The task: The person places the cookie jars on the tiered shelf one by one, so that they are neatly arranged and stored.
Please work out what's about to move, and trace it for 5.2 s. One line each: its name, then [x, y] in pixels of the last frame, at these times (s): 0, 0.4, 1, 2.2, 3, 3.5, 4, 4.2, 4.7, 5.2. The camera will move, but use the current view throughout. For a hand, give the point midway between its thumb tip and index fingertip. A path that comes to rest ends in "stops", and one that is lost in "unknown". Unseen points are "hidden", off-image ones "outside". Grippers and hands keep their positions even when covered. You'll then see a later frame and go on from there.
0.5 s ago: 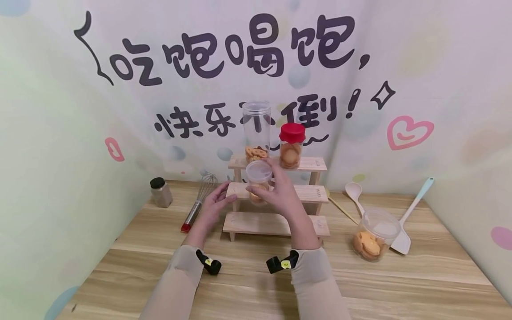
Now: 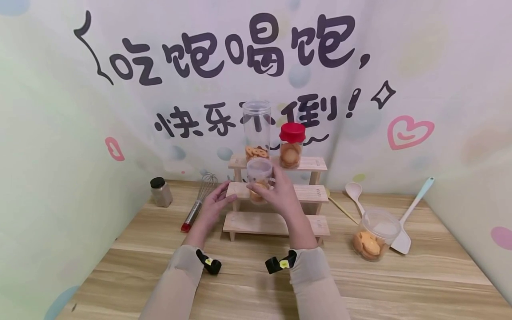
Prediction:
right hand: [254, 174] [254, 175] [253, 180] [255, 181] [255, 181] [256, 179] [280, 175] [303, 185] [363, 207] [376, 221]

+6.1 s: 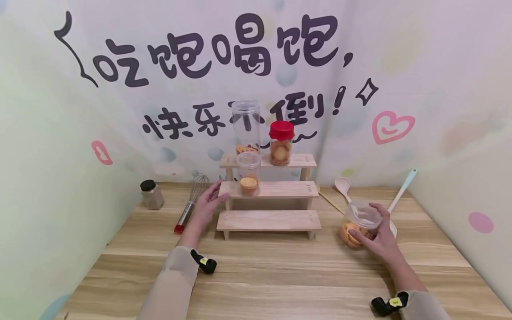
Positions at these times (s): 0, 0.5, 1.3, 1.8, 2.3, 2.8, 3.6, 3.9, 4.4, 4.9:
wide clear cookie jar: [359, 225] [358, 224] [357, 224] [359, 223] [360, 212] [351, 186] [323, 171] [314, 167] [306, 171] [301, 175]
right hand: [361, 218] [359, 217] [358, 217] [362, 218] [364, 206] [356, 178] [330, 163] [320, 158] [310, 162] [305, 164]

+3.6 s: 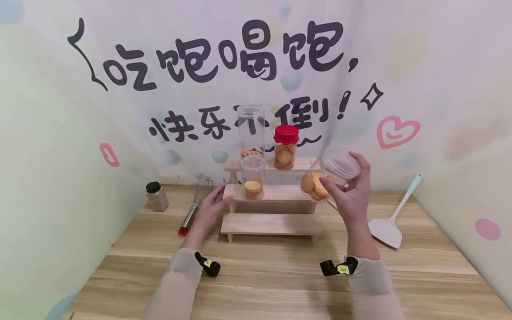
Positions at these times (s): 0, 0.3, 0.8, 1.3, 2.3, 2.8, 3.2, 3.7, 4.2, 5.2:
wide clear cookie jar: [329, 175] [320, 170] [310, 174] [306, 178] [303, 181] [300, 182] [298, 183] [294, 183] [293, 181] [290, 178]
right hand: [335, 167] [325, 162] [315, 165] [310, 167] [305, 171] [302, 172] [297, 174] [293, 175] [291, 176] [288, 181]

